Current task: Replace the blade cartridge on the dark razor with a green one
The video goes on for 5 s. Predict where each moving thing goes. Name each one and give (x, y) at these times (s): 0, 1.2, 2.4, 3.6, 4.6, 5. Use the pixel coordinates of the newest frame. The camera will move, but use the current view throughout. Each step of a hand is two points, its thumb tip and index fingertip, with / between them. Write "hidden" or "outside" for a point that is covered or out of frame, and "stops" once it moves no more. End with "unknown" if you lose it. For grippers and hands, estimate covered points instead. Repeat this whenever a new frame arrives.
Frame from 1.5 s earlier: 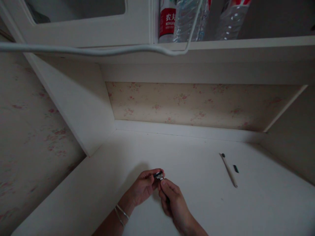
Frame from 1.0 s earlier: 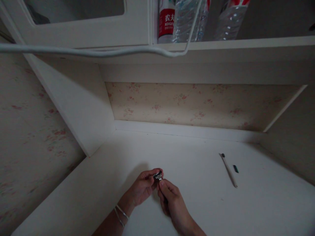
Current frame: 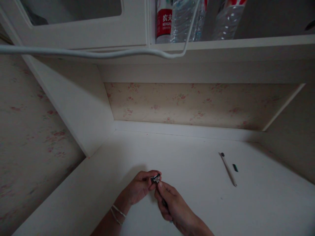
right hand: (160, 181)/(157, 194) (161, 180)/(158, 193) (160, 181)/(159, 195) (157, 182)/(153, 187) (161, 179)/(160, 191) (162, 180)/(161, 191)

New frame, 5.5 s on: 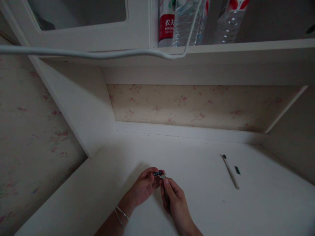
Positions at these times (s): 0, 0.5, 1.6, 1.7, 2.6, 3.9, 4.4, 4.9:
dark blade cartridge: (158, 173) (159, 173) (158, 179) (158, 178) (160, 177) (160, 181) (159, 179) (157, 174)
left hand: (153, 176)/(157, 171) (156, 178)/(159, 170) (156, 185)/(161, 178) (156, 183)/(160, 175) (157, 183)/(161, 175) (160, 185)/(164, 182) (158, 185)/(161, 178) (153, 179)/(157, 171)
right hand: (164, 179)/(162, 190) (163, 181)/(163, 191) (163, 182)/(161, 191) (163, 181)/(162, 192) (164, 179)/(166, 191) (164, 181)/(166, 194) (165, 181)/(166, 197) (166, 178)/(166, 192)

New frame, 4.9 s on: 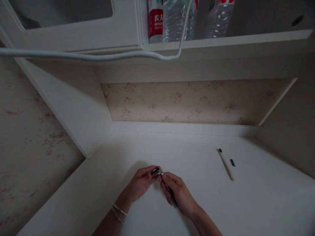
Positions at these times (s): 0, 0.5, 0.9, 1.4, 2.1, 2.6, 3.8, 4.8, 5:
dark razor handle: (169, 189) (165, 191) (166, 190) (165, 191) (168, 193) (169, 196) (168, 193) stops
dark blade cartridge: (155, 171) (157, 172) (156, 172) (157, 172) (157, 177) (157, 179) (156, 175) stops
left hand: (150, 175)/(154, 167) (152, 178)/(157, 167) (152, 178)/(156, 168) (153, 178)/(158, 168) (156, 182)/(162, 178) (155, 185)/(161, 176) (155, 181)/(159, 172) stops
right hand: (163, 174)/(163, 187) (160, 176)/(162, 189) (160, 176)/(163, 189) (159, 177)/(161, 189) (161, 178)/(161, 192) (161, 180)/(159, 190) (159, 178)/(162, 189) (162, 175)/(159, 187) (161, 175)/(158, 188)

